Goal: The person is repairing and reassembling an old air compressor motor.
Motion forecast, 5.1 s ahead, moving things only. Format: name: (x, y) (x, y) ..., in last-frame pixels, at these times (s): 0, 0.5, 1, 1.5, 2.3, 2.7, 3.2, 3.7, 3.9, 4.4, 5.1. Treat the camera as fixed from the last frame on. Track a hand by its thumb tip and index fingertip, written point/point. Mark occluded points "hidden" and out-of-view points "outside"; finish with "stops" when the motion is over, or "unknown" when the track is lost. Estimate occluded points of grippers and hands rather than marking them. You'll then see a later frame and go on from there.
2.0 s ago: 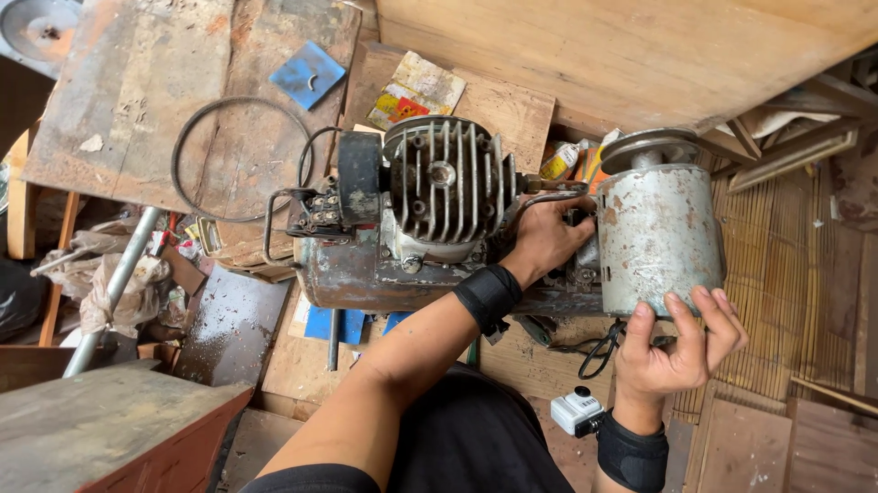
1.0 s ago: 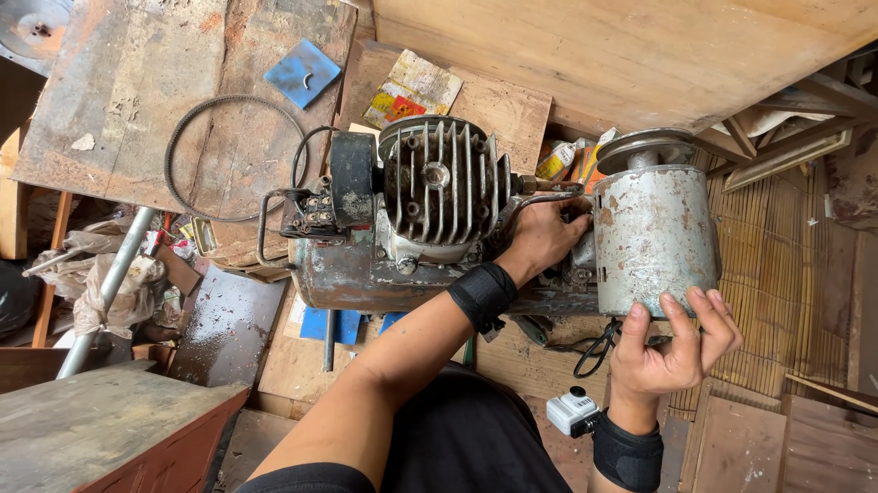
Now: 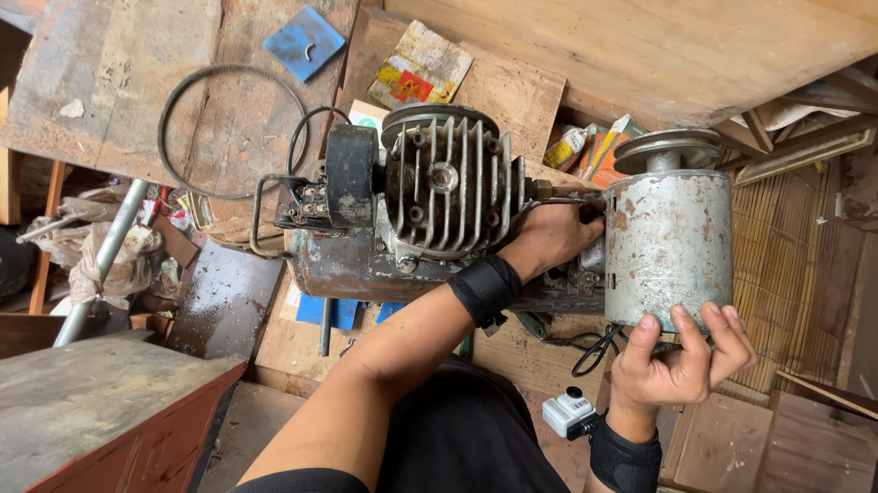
small metal nut: hidden hidden hidden hidden hidden hidden (564, 316) (627, 346) (640, 340) (633, 336) (627, 337)
left hand: (603, 224)/(592, 201) (605, 224)/(602, 206) (601, 225)/(592, 205) (597, 222)/(605, 214) (577, 285)/(591, 268) (557, 316)/(567, 299) (550, 324)/(569, 309) (569, 198)/(577, 190) (577, 177)/(585, 185) (560, 220)/(560, 229) (571, 229)/(567, 238)
right hand: (649, 317)/(670, 307) (652, 315)/(671, 309) (645, 315)/(665, 308) (643, 317)/(663, 312) (635, 311)/(652, 315) (557, 320)/(565, 312) (570, 321)/(577, 321) (637, 351)/(647, 352) (645, 345)/(655, 344) (639, 337)/(652, 337) (631, 339)/(642, 338)

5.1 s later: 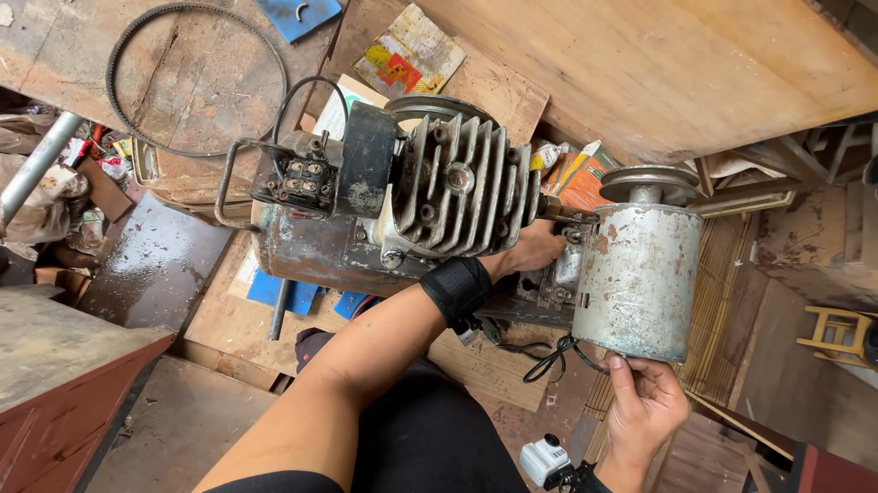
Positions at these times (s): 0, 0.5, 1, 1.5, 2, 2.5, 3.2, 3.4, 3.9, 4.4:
small metal nut: (613, 356) (656, 369) (681, 377) (688, 367) (716, 370) (625, 373) hidden hidden hidden hidden
left hand: (560, 241)/(554, 250) (558, 238)/(550, 234) (572, 212)/(565, 168) (668, 198)/(658, 146) (577, 245)/(563, 197) (552, 329)/(552, 303) (563, 309)/(576, 306) (553, 261)/(564, 256) (563, 232)/(571, 216) (567, 231)/(569, 214)
right hand: (616, 359)/(627, 358) (664, 374)/(667, 367) (686, 380)/(685, 376) (694, 370)/(692, 365) (714, 368)/(723, 365) (627, 379)/(632, 373) (571, 358)/(628, 335) (620, 306)/(680, 273) (629, 306)/(684, 275) (627, 304)/(682, 273)

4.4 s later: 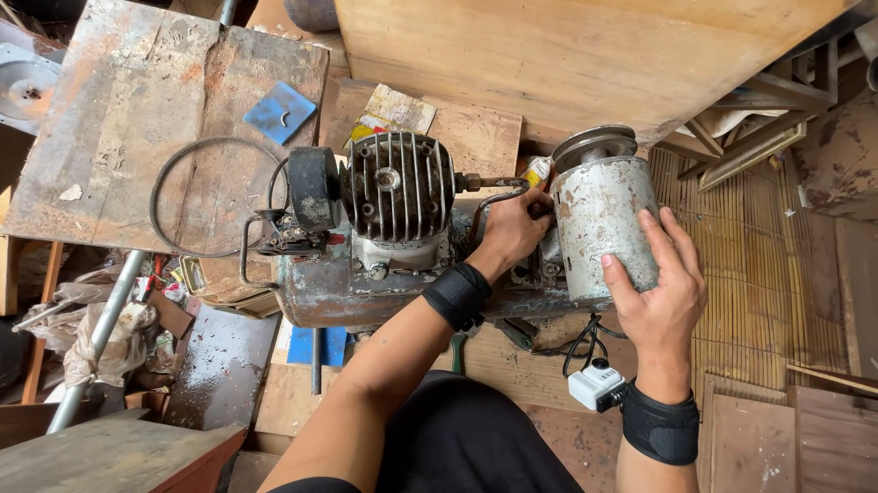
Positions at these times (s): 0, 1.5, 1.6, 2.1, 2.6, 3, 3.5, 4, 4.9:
left hand: (550, 220)/(548, 205) (549, 207)/(553, 194) (545, 212)/(551, 193) (539, 283)/(547, 231) (540, 303)/(553, 243) (507, 371)/(522, 320) (541, 383)/(524, 337) (625, 226)/(600, 181) (594, 223)/(581, 211)
right hand: (606, 259)/(645, 217) (608, 259)/(648, 216) (606, 260)/(644, 218) (617, 268)/(657, 231) (688, 356)/(727, 336) (720, 469)/(738, 462) outside (757, 430)/(761, 426) (742, 229)/(736, 221)

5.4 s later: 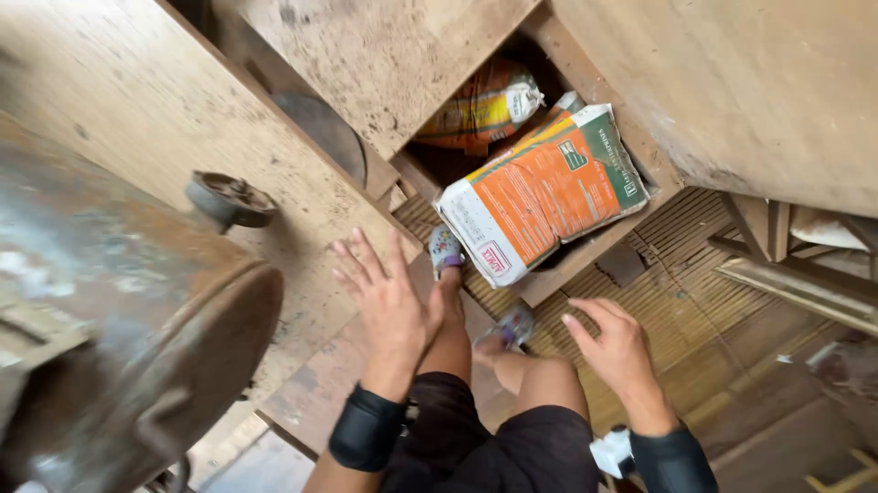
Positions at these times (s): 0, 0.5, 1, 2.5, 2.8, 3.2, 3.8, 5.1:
left hand: (442, 279)/(392, 229) (380, 201)/(336, 167) (381, 206)/(330, 170) (464, 156)/(462, 159) (480, 152)/(477, 155) (484, 154)/(482, 157) (470, 169)/(469, 171) (465, 168)/(464, 170)
right hand: (564, 315)/(570, 297) (536, 140)/(542, 121) (513, 141)/(518, 98) (529, 161)/(546, 104) (532, 170)/(551, 118) (530, 173)/(554, 125) (533, 165)/(558, 118) (528, 167)/(547, 120)

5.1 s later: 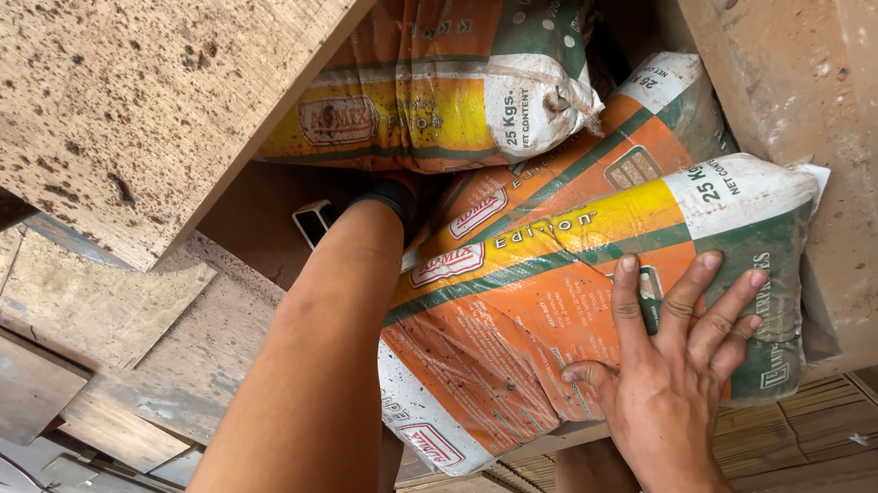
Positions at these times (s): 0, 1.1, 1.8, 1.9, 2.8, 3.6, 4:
left hand: (436, 213)/(434, 205) (442, 187)/(435, 179) unknown
right hand: (565, 367)/(623, 264) (666, 388)/(737, 225) unknown

